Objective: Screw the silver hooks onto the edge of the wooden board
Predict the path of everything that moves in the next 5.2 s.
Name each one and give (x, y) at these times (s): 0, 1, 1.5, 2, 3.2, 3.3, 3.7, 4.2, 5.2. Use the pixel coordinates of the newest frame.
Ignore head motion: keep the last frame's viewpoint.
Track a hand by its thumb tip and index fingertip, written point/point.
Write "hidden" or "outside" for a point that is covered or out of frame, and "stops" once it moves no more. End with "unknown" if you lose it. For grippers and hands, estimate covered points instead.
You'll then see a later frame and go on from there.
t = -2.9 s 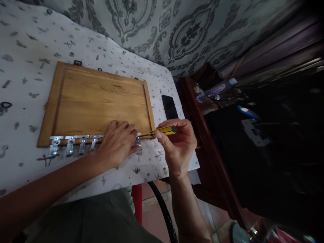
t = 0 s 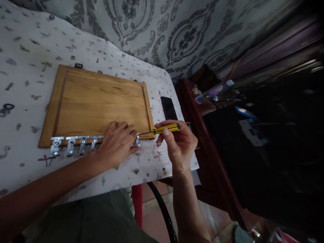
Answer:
yellow and black screwdriver: (163, 130) (160, 129) (161, 129) (159, 128) (161, 129) (161, 128) (160, 128) (161, 128) (156, 124)
right hand: (161, 128)/(161, 126) (148, 127)/(159, 127) (151, 128)/(157, 129) (149, 128)/(156, 131) (157, 130)/(155, 125) (151, 128)/(158, 130) (155, 131)/(152, 123) (153, 131)/(153, 121) (149, 129)/(148, 125)

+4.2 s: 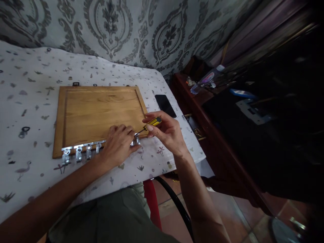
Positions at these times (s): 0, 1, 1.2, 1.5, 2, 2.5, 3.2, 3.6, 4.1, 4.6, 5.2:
right hand: (144, 127)/(145, 119) (140, 126)/(141, 123) (141, 126)/(142, 123) (139, 126)/(146, 125) (143, 127)/(144, 120) (141, 124)/(151, 126) (144, 126)/(150, 121) (143, 126)/(151, 124) (142, 125)/(152, 122) (143, 125)/(151, 123) (141, 127)/(143, 122)

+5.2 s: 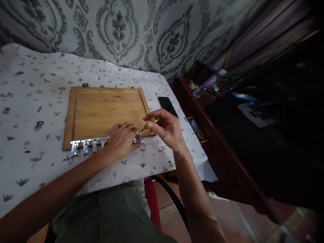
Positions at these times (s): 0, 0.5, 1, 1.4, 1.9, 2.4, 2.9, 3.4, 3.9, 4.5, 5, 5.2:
yellow and black screwdriver: (151, 122) (151, 121) (150, 120) (146, 123) (149, 119) (146, 123) (146, 121) (149, 115) (145, 117) (145, 118) (147, 123) (148, 121)
right hand: (145, 123)/(147, 119) (142, 121)/(150, 121) (143, 122)/(151, 123) (143, 116)/(138, 120) (153, 97)/(148, 124) (155, 100)/(148, 124) (147, 103)/(139, 116) (150, 92)/(143, 121) (144, 97)/(131, 117) (148, 93)/(146, 123) (147, 100)/(142, 119) (142, 104)/(135, 107)

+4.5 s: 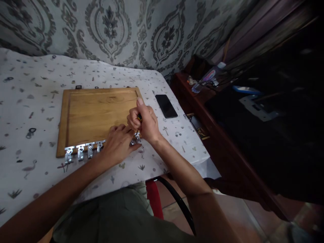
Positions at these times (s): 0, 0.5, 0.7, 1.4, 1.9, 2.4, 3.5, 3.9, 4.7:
yellow and black screwdriver: (139, 119) (142, 125) (142, 123) (148, 118) (148, 121) (147, 123) (144, 126) (146, 122) (142, 125)
left hand: (139, 143)/(135, 133) (140, 144)/(134, 135) (139, 143)/(134, 136) (139, 143)/(133, 139) (140, 145)/(134, 136) (139, 145)/(135, 136) (139, 139)/(135, 133) (147, 126)/(147, 120) (137, 147)/(132, 137)
right hand: (139, 93)/(140, 125) (139, 101)/(137, 121) (134, 105)/(127, 109) (153, 95)/(140, 103) (143, 124)/(140, 113) (139, 125)/(141, 125) (141, 133)/(140, 122) (137, 152)/(137, 128) (136, 147)/(135, 134)

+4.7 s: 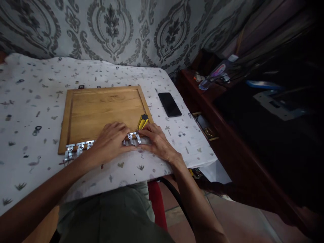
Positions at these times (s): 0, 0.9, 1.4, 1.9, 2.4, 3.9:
yellow and black screwdriver: (142, 124) hidden hidden (150, 119) hidden (148, 122)
left hand: (136, 146)/(131, 136) (171, 98)/(162, 116) (185, 93)/(173, 116) (174, 93)/(166, 112) (176, 95)/(169, 112) (163, 93)/(163, 103)

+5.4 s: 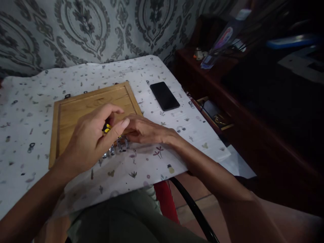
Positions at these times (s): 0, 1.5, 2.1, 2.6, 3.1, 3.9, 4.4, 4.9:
yellow and black screwdriver: (107, 129) (114, 130) (113, 131) (113, 129) (115, 130) (119, 124) (122, 128) (125, 132)
left hand: (126, 121)/(124, 116) (125, 134)/(121, 127) (121, 136)/(121, 127) (120, 131)/(119, 124) (124, 133)/(121, 126) (129, 114)/(126, 127) (138, 107)/(139, 111) (132, 96)/(131, 106)
right hand: (127, 135)/(122, 137) (129, 139)/(129, 140) stops

